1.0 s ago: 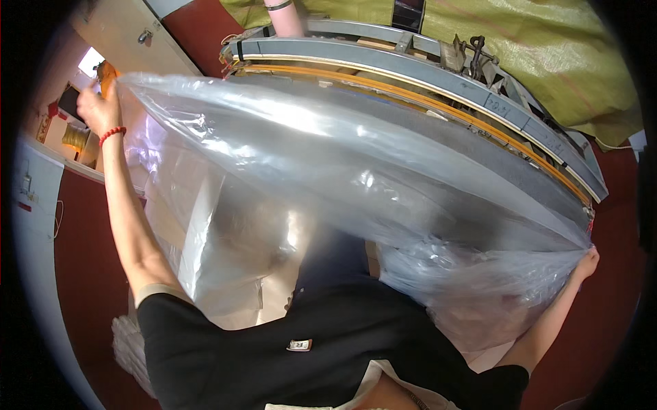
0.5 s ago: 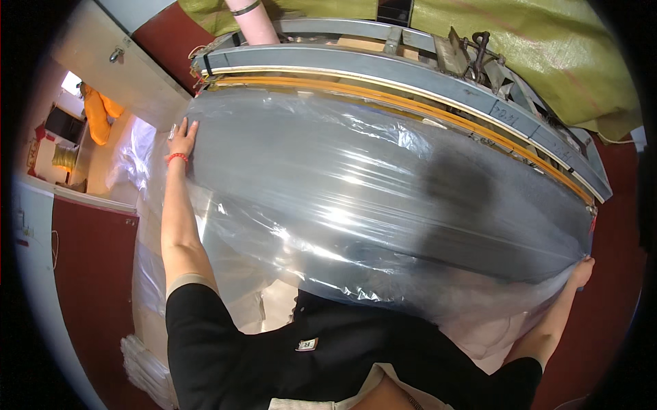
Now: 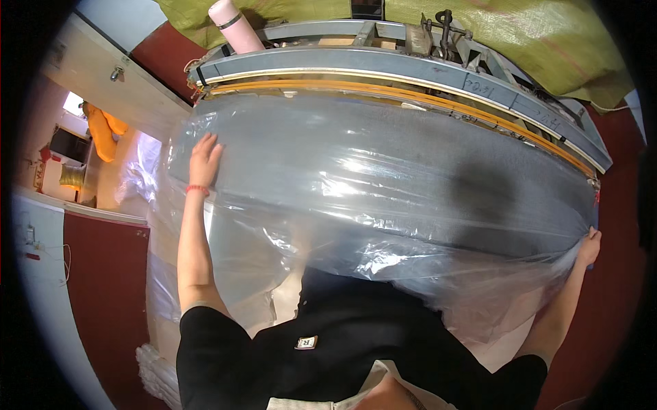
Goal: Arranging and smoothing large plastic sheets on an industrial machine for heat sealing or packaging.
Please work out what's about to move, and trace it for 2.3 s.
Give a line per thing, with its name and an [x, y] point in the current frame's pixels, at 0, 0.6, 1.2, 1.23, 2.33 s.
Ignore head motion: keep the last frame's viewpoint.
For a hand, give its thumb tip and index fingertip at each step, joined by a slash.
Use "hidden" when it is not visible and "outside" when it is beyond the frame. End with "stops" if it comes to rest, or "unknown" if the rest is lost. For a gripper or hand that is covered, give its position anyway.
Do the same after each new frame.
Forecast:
large clear plastic sheet: [359, 205] [364, 197] [462, 224] [434, 219] [421, 251]
left hand: [223, 147]/[215, 128] [206, 119]/[199, 116] [304, 111]/[309, 108] [365, 131]/[372, 127] [193, 212]/[200, 193]

